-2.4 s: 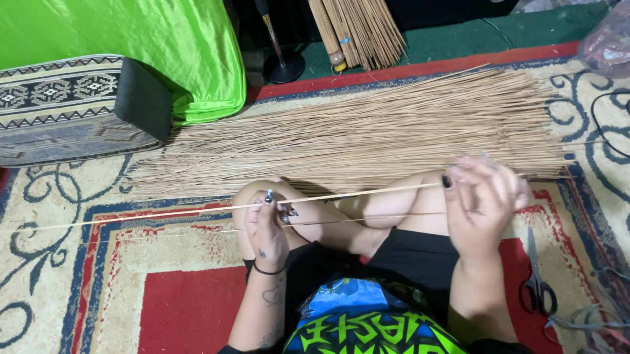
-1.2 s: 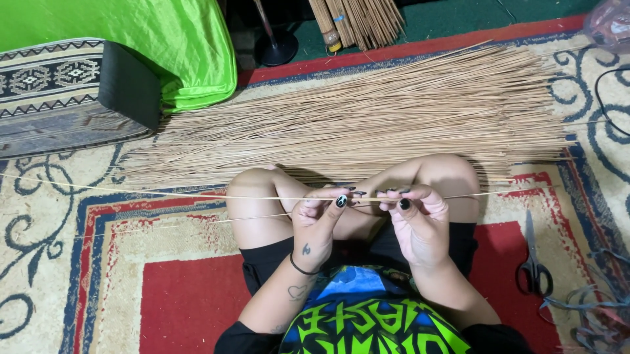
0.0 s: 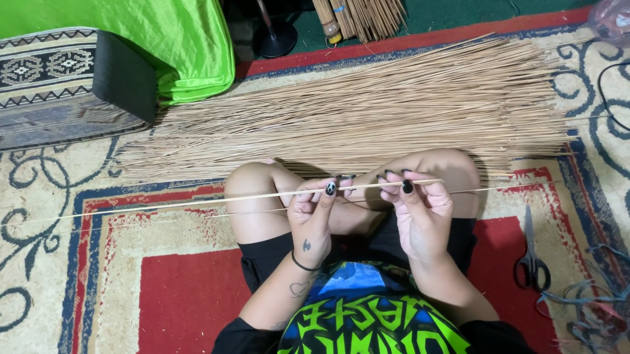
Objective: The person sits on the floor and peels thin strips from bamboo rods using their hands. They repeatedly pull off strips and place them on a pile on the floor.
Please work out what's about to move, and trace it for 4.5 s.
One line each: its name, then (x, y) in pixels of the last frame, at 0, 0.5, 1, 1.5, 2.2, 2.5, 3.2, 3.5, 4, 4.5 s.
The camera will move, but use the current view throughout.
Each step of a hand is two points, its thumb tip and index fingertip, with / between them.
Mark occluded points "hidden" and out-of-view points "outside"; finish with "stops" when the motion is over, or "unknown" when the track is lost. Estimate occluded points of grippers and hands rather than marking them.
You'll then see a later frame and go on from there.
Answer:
thin bamboo strip: (192, 203) (216, 189) (246, 188) (290, 201) (333, 193) (337, 195) (320, 164) (326, 185) (316, 190) (320, 193)
left hand: (331, 185)/(334, 178) (326, 181)/(328, 180) (340, 186)/(344, 186) (366, 206)/(380, 187) (320, 190)/(327, 189) (350, 195)/(347, 194) (321, 207)/(312, 200) (344, 189)/(348, 180) (322, 189)/(324, 182) (329, 188)/(333, 183)
right hand: (405, 185)/(406, 176) (413, 187)/(417, 181) (406, 191)/(405, 182) (408, 187)/(409, 180) (492, 164)/(493, 156) (418, 182)/(417, 176) (466, 173)/(470, 166) (431, 183)/(436, 176) (428, 183)/(435, 181) (403, 190)/(413, 189)

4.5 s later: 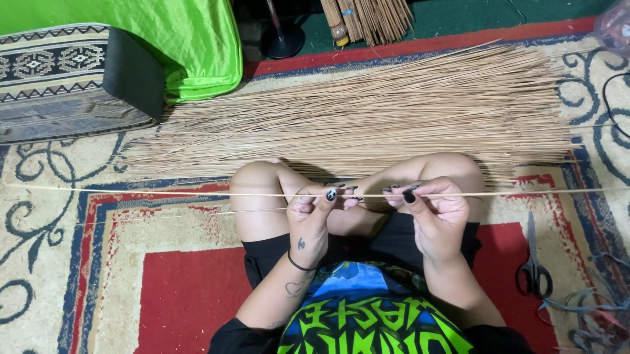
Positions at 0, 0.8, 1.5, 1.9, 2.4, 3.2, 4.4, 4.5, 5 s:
thin bamboo strip: (325, 196) (373, 197) (424, 205) (470, 203) (485, 191) (526, 200) (488, 197) (444, 194) (449, 193)
left hand: (334, 191)/(338, 186) (330, 198)/(333, 186) (347, 205)/(351, 199) (341, 196)/(346, 192) (316, 186)/(324, 181) (339, 192)/(348, 188) (323, 192)/(328, 187) (308, 189)/(315, 184) (325, 188)/(329, 181)
right hand: (407, 195)/(417, 194) (420, 194)/(428, 192) (401, 203)/(413, 203) (411, 201)/(422, 200) (454, 187)/(460, 185) (436, 194)/(443, 192) (418, 196)/(427, 194) (434, 187)/(441, 186) (413, 192)/(421, 191)

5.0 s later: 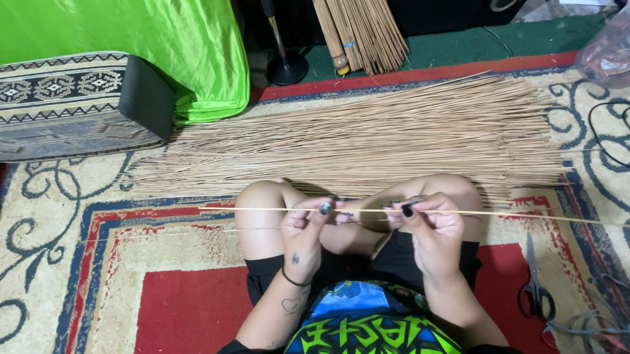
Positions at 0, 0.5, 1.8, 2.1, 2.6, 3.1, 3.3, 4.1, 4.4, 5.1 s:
thin bamboo strip: (443, 211) (410, 207) (368, 208) (360, 214) (336, 212) (332, 211) (321, 222) (394, 207) (329, 206) (227, 206)
left hand: (324, 205)/(328, 199) (320, 205)/(326, 199) (328, 207)/(332, 203) (337, 211)/(338, 204) (344, 211)/(345, 204) (324, 207)/(327, 200) (352, 218)/(353, 212) (328, 204)/(328, 197) (328, 206)/(327, 200) (323, 205)/(321, 200)
right hand: (409, 210)/(416, 210) (410, 206)/(414, 206) (402, 209)/(407, 205) (396, 211)/(402, 208) (407, 209)/(410, 212) (406, 208)/(410, 210) (401, 211)/(407, 211) (400, 208)/(407, 207) (403, 208)/(408, 206) (403, 213)/(408, 208)

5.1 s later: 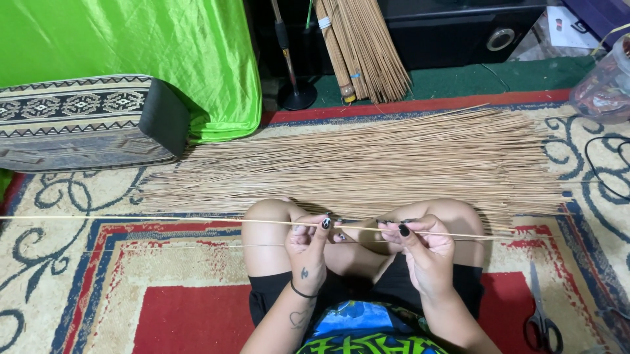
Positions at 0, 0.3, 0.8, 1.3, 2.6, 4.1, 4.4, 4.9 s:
thin bamboo strip: (234, 220) (245, 226) (240, 230) (204, 230) (227, 241) (307, 260) stops
left hand: (327, 223)/(325, 218) (344, 231)/(342, 226) (351, 238)/(346, 233) (340, 230)/(335, 229) (325, 216)/(327, 206) (337, 269)/(342, 263) (338, 272)/(342, 266) (370, 281)/(366, 263)
right hand: (404, 234)/(409, 229) (399, 233)/(404, 228) (396, 233)/(405, 233) (400, 234)/(408, 235) (460, 213)/(461, 219) (546, 260)/(546, 261) (540, 264)/(546, 261) (424, 183)/(421, 174)

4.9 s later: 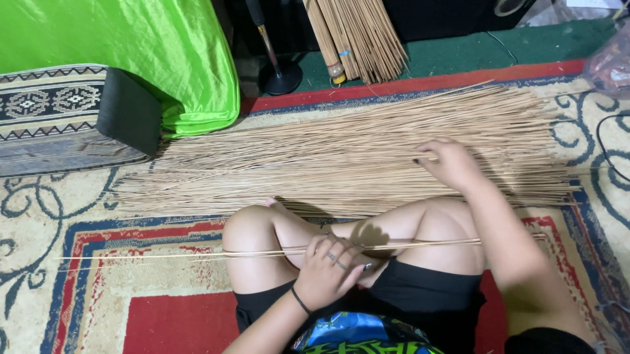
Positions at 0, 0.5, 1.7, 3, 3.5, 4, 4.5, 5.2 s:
thin bamboo strip: hidden hidden (208, 218) (173, 247) (188, 235) (215, 230) (207, 241) (219, 264)
left hand: (365, 266)/(360, 248) (355, 269)/(359, 260) (278, 213)/(291, 211) (344, 237)/(346, 225) (288, 229)/(293, 222) (300, 222)/(302, 217) (289, 227)/(292, 219) (306, 237)/(306, 231)
right hand: (420, 160)/(417, 150) (392, 173)/(393, 177) (408, 227)/(402, 221) (410, 231)/(409, 220) (450, 220)/(449, 213) (434, 229)/(433, 214) (457, 220)/(453, 206) (389, 223)/(381, 213)

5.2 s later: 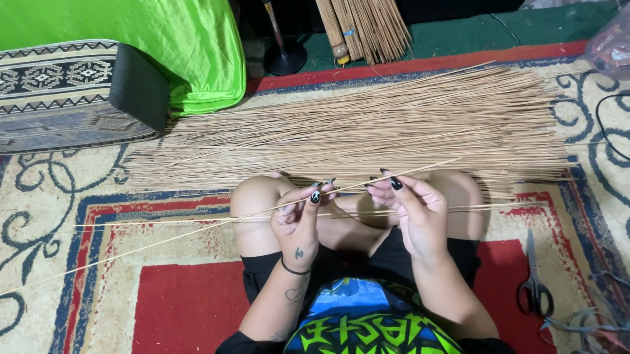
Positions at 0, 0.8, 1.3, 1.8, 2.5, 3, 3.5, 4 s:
thin bamboo strip: (231, 219) (227, 207) (182, 206) (170, 210) (184, 203) (192, 207) (194, 206) (182, 207)
left hand: (315, 194)/(315, 189) (311, 188)/(312, 181) (359, 210)/(354, 197) (357, 207)/(353, 197) (351, 202)/(350, 196) (336, 194)/(337, 186) (341, 197)/(344, 184) (394, 221)/(385, 205)
right hand: (396, 184)/(388, 175) (465, 175)/(459, 156) (418, 201)/(424, 193) (401, 203)/(409, 202) (403, 204)/(406, 195) (426, 188)/(416, 182) (419, 194)/(413, 188) (394, 209)/(391, 205)

